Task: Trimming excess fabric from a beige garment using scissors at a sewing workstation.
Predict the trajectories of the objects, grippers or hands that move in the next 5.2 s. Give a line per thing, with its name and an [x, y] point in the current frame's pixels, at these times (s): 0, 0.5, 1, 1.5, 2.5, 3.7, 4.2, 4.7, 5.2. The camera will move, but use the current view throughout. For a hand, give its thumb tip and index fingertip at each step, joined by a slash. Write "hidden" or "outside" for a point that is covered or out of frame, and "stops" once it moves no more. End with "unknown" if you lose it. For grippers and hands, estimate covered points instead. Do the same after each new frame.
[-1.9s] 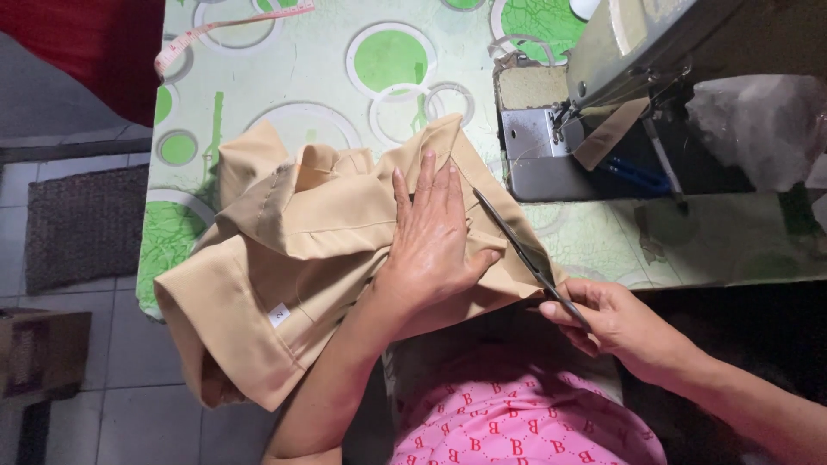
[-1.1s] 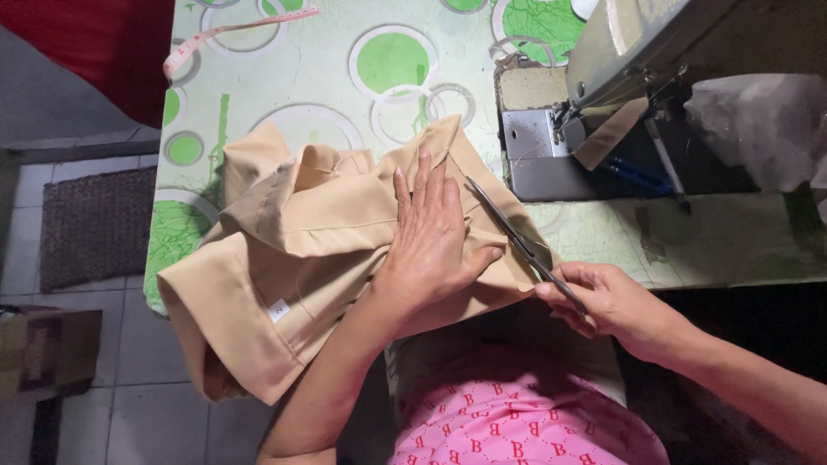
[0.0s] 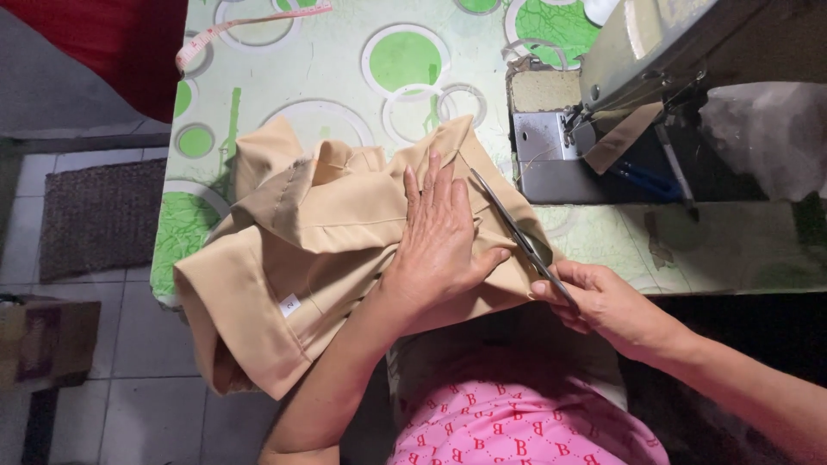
beige garment: [342, 248] [347, 250] [347, 251] [346, 249] [346, 246] [356, 287] [185, 389] [357, 253] [365, 242]
black scissors: [525, 242] [522, 234] [522, 237] [518, 229] [525, 229] [674, 184] stops
left hand: [509, 258]/[467, 190] [506, 260]/[465, 192] [507, 258]/[466, 192] [507, 259]/[465, 190] [511, 248]/[472, 183] [441, 190]/[456, 158] outside [429, 112]/[439, 105] [415, 91]/[429, 76]
right hand: [532, 290]/[550, 303] [526, 271]/[543, 287] [526, 279]/[546, 293] [518, 264]/[538, 279] [534, 267]/[553, 290] [514, 189]/[520, 143] [347, 399]/[337, 394] [519, 244]/[511, 224] [465, 265]/[463, 239]

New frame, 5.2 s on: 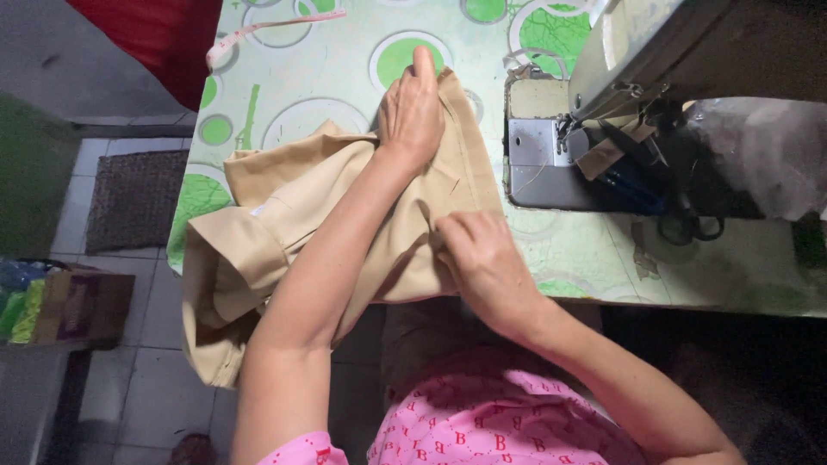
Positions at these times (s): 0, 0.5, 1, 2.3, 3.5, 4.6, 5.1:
black scissors: [665, 191] [665, 191] [665, 191] [661, 189] [545, 264] [504, 240] [504, 241]
left hand: [415, 89]/[428, 74] [441, 128]/[449, 122] [474, 202]/[435, 125] [466, 215]/[445, 126] [468, 216]/[444, 125] [469, 215]/[437, 118] [469, 215]/[435, 118]
right hand: [445, 253]/[443, 228] [461, 255]/[446, 237] [458, 275]/[438, 245] [690, 224]/[697, 208] [572, 301]/[577, 331] [509, 274]/[525, 298] [509, 282]/[512, 292]

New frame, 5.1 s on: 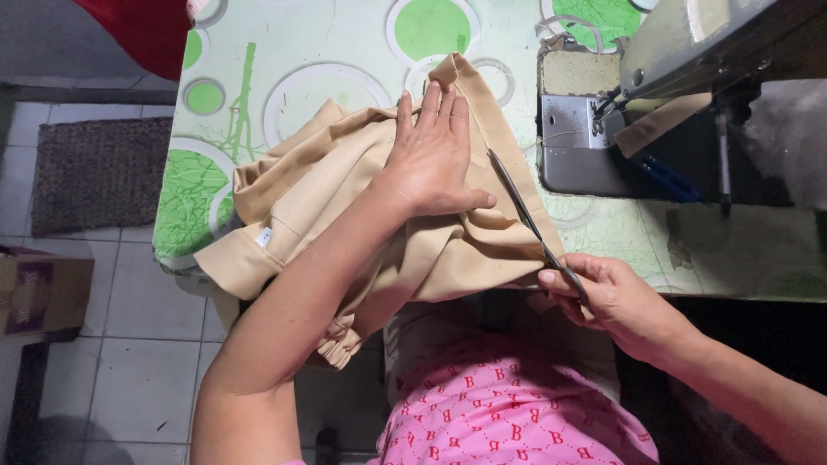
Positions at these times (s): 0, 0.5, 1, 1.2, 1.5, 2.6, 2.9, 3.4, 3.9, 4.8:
beige garment: [377, 220] [375, 217] [377, 214] [379, 213] [379, 213] [400, 215] stops
black scissors: [535, 232] [529, 216] [522, 199] [524, 204] [522, 198] [545, 198] [543, 195] [545, 174] [548, 176] [549, 169]
left hand: [496, 203]/[460, 95] [495, 206]/[459, 103] [497, 204]/[460, 99] [498, 204]/[460, 98] [498, 205]/[461, 99] [453, 43]/[443, 51] [458, 44]/[453, 54] [461, 34]/[455, 48] [466, 32]/[463, 40] [465, 44]/[460, 19]
right hand: [541, 276]/[543, 286] [528, 251]/[539, 270] [516, 227]/[529, 249] [518, 232]/[532, 250] [514, 225]/[527, 247] [546, 236]/[561, 254] [550, 240]/[562, 256] [545, 215]/[557, 234] [550, 223]/[567, 239] [559, 218]/[572, 233]

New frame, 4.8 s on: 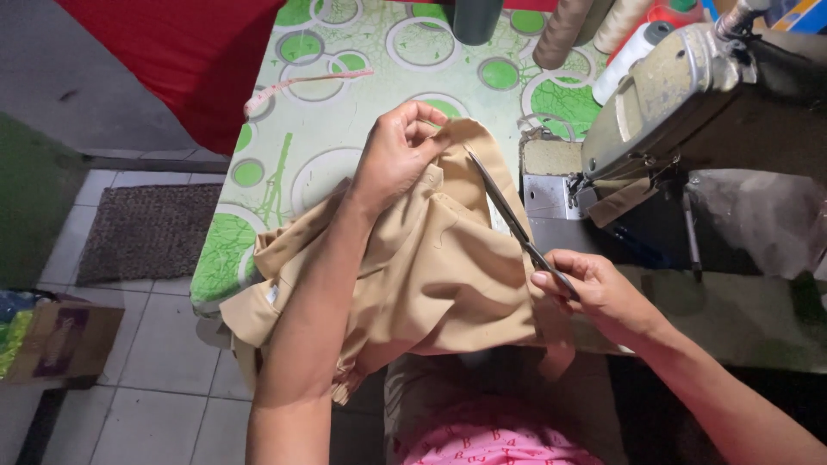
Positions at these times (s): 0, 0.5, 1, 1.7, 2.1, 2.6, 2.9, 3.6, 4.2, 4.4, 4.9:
beige garment: [398, 269] [393, 276] [388, 286] stops
black scissors: [523, 238] [526, 255] [526, 251] [520, 242] [516, 234] [521, 237] [527, 238] [529, 238] [528, 234] stops
left hand: [451, 142]/[447, 124] [440, 142]/[437, 114] [459, 164]/[452, 129] [459, 166]/[441, 106] [462, 168]/[448, 106] [452, 152]/[439, 104] [440, 138]/[435, 107] [462, 169]/[455, 138] [468, 178]/[458, 135] [467, 180]/[457, 136] [459, 171]/[451, 129]
right hand: [533, 280]/[546, 294] [537, 296]/[559, 309] [542, 296]/[550, 305] [532, 285]/[539, 294] [526, 275]/[534, 287] [532, 282]/[542, 292] [542, 284]/[553, 293] [546, 280]/[568, 291] [544, 278]/[564, 290] [542, 280]/[570, 289] [548, 276]/[579, 286]

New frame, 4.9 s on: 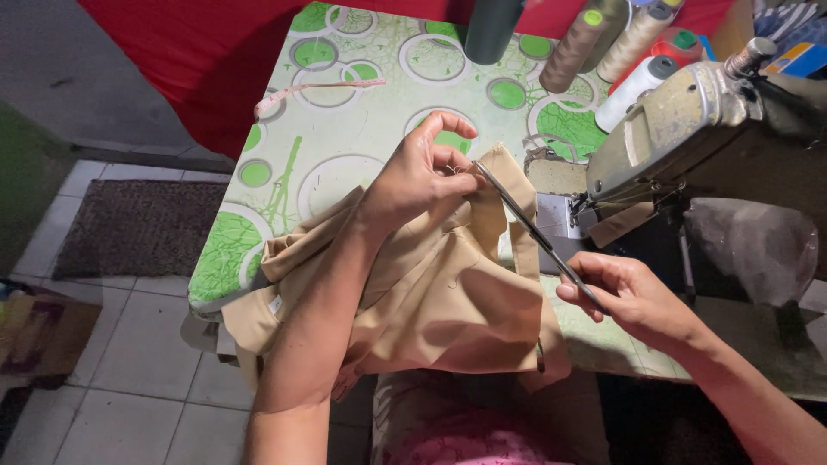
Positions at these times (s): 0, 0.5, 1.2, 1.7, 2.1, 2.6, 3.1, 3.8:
beige garment: [401, 292] [401, 292] [401, 290] [399, 287] [391, 283] [350, 252] [380, 176] [391, 240]
black scissors: [541, 242] [547, 241] [539, 233] [552, 234] [673, 287] [660, 302] stops
long beige fabric strip: hidden hidden hidden [570, 298] [570, 298] [522, 310] [539, 310] [521, 172]
left hand: [478, 182]/[472, 140] [482, 185]/[476, 142] [486, 192]/[485, 145] [486, 189]/[473, 144] [431, 218]/[430, 202] [309, 108]/[355, 98] [426, 277]/[439, 272] [391, 355]/[390, 362]
right hand: [558, 290]/[588, 302] [564, 290]/[585, 302] [554, 282]/[576, 294] [562, 286]/[568, 295] [667, 338]/[682, 322] [519, 315]/[504, 295] [549, 230]/[542, 225] [496, 244]/[473, 236]

